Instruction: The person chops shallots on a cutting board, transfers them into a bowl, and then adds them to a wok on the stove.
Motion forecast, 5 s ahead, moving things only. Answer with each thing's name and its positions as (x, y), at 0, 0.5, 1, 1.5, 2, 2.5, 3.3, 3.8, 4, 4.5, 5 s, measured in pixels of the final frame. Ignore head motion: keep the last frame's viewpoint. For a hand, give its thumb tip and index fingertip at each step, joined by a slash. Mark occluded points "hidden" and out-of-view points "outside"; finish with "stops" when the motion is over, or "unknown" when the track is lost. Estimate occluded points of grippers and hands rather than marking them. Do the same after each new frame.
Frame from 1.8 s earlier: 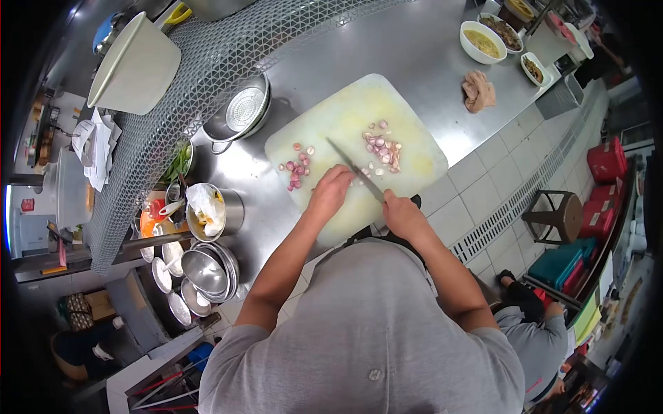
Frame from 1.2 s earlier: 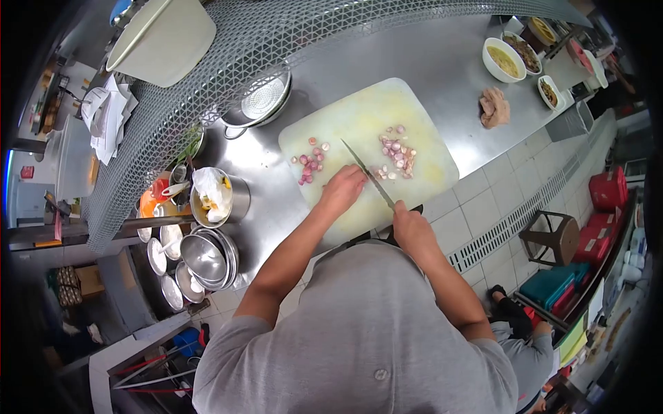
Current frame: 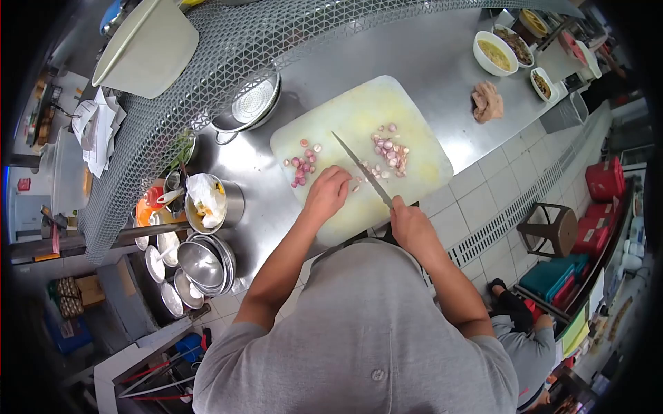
kitchen knife: (369, 176) (362, 189) (360, 190) (360, 186) (391, 161) (374, 179) stops
left hand: (349, 185)/(351, 183) (351, 193)/(352, 191) (353, 193)/(354, 191) (305, 175)/(301, 166) (324, 147)/(326, 139) (346, 173)/(347, 166) (359, 183)/(360, 180) stops
right hand: (394, 215)/(399, 210) (393, 225)/(392, 218) (389, 222)/(390, 216) (391, 217)/(395, 212) (416, 192)/(419, 189) (399, 207)/(403, 204) (397, 215)/(397, 206) (396, 217)/(396, 211) stops

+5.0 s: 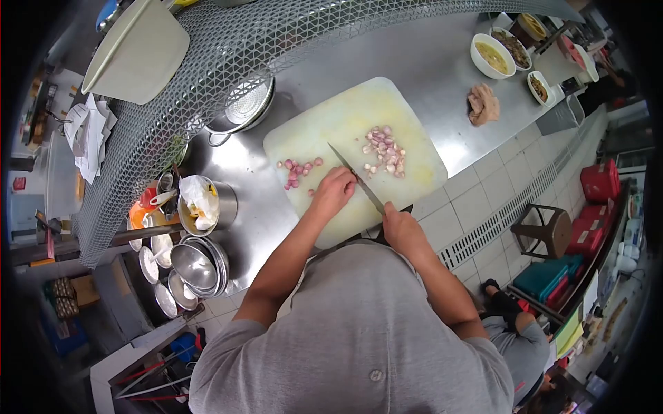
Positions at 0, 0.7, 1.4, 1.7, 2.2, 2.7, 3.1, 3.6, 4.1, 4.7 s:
left hand: (352, 183)/(353, 181) (319, 163)/(321, 157) (354, 182)/(355, 181) (353, 183)/(355, 181) (352, 186)/(354, 183) (352, 184)/(353, 183) (327, 184)/(329, 175) (344, 190)/(344, 187) stops
right hand: (388, 219)/(392, 215) (392, 211)/(398, 208) (391, 220)/(391, 212) (391, 221)/(393, 216) (387, 213)/(391, 211) (389, 221)/(391, 215) (388, 215)/(390, 212) (379, 218)/(381, 215) (379, 221)/(379, 216) (383, 210)/(385, 206)

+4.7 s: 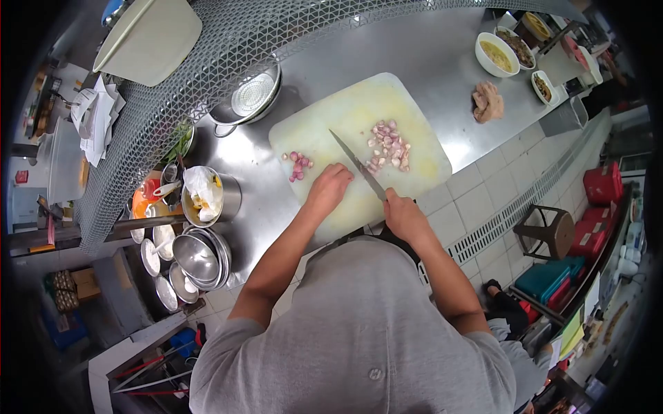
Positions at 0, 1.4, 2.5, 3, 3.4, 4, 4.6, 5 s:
kitchen knife: (365, 172) (356, 177) (353, 181) (356, 177) (361, 166) (383, 136) (364, 166) (362, 164)
pile of sliced shallots: (390, 146) (390, 146) (390, 146) (390, 146) (390, 146) (394, 132) (391, 138) (391, 138)
left hand: (349, 181)/(351, 178) (345, 186)/(346, 182) (343, 181)/(344, 179) (345, 181)/(347, 178) (311, 175)/(309, 164) (312, 168)/(313, 158) (359, 174)/(361, 170) (358, 174)/(359, 171)
right hand: (387, 203)/(390, 199) (382, 210)/(384, 205) (378, 209)/(381, 205) (378, 208)/(383, 205) (384, 195)/(388, 190) (410, 161)/(411, 156) (393, 196)/(393, 193) (391, 197)/(391, 190)

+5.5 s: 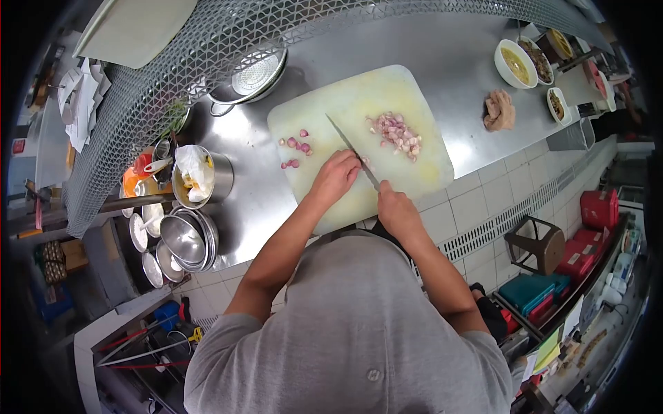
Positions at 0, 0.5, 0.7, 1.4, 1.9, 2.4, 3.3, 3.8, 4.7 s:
left hand: (356, 168)/(358, 166) (356, 170)/(360, 166) (354, 170)/(358, 167) (353, 168)/(356, 167) (354, 168)/(355, 166) (322, 150)/(327, 146) (360, 167)/(361, 163) (359, 168)/(361, 166) (361, 170)/(365, 167)

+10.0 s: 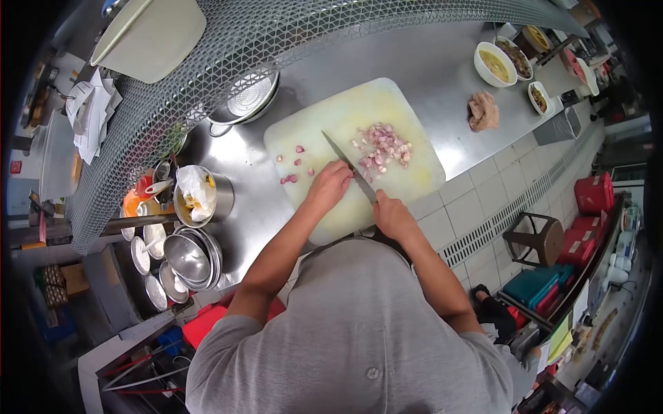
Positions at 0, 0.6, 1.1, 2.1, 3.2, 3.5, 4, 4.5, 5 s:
left hand: (348, 178)/(350, 176) (348, 176)/(349, 174) (348, 177)/(349, 176) (347, 183)/(350, 178) (348, 181)/(349, 178) (346, 181)/(347, 180) (302, 149)/(304, 147) (352, 182)/(355, 180) (350, 181)/(354, 178)

